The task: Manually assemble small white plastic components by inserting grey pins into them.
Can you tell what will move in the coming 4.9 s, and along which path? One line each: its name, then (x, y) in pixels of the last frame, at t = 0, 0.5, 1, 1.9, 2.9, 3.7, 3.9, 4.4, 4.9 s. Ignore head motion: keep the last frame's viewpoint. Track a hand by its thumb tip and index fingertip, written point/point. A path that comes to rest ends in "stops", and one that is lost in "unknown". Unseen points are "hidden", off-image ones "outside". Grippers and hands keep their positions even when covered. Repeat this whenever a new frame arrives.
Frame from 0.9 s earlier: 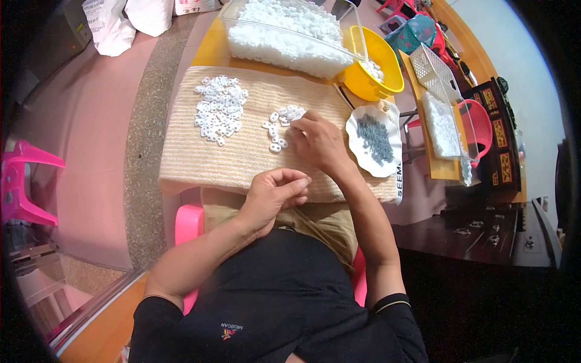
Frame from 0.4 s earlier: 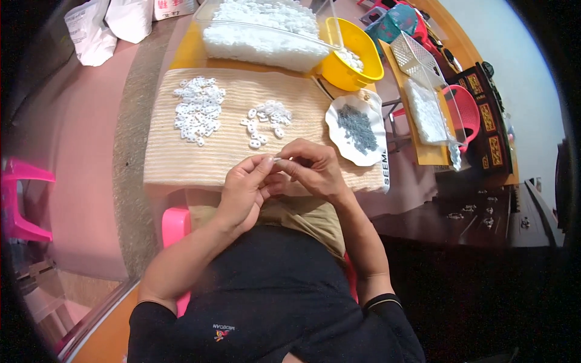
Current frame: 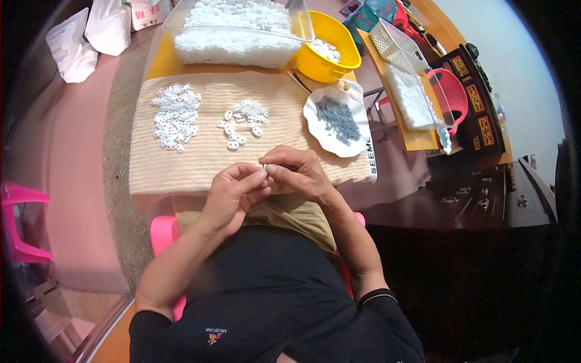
small white plastic component: (264, 169) (264, 175) (266, 178) (269, 181) stops
small grey pin: hidden hidden hidden (340, 127) (338, 128) (275, 180) stops
left hand: (261, 172)/(261, 171) (265, 180)/(266, 168) stops
right hand: (270, 171)/(263, 164) (323, 146)/(322, 137) (340, 130)/(338, 122) (339, 127)/(337, 125) (338, 130)/(337, 124) (280, 180)/(277, 178) stops

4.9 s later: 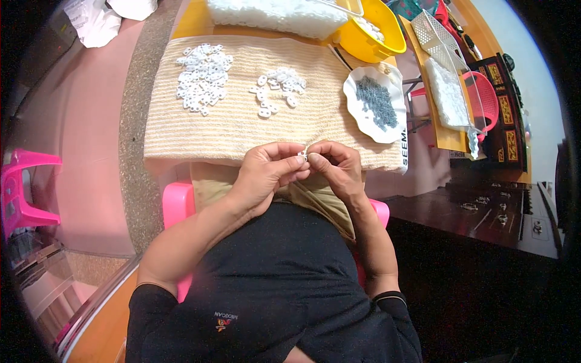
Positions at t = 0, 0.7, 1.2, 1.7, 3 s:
small white plastic component: (302, 156) (301, 156) (300, 152) (295, 146) (293, 140)
oval white plastic component: (291, 102) (291, 102) (291, 102) (291, 102) (299, 119)
left hand: (299, 157)/(302, 151) (300, 159)/(301, 153) (301, 154)/(303, 148) (292, 148)/(295, 139) (288, 146)/(290, 136)
right hand: (312, 156)/(307, 153) (310, 156)/(305, 159) (310, 152)/(304, 155) (315, 123)/(311, 121) (314, 118)/(311, 108)

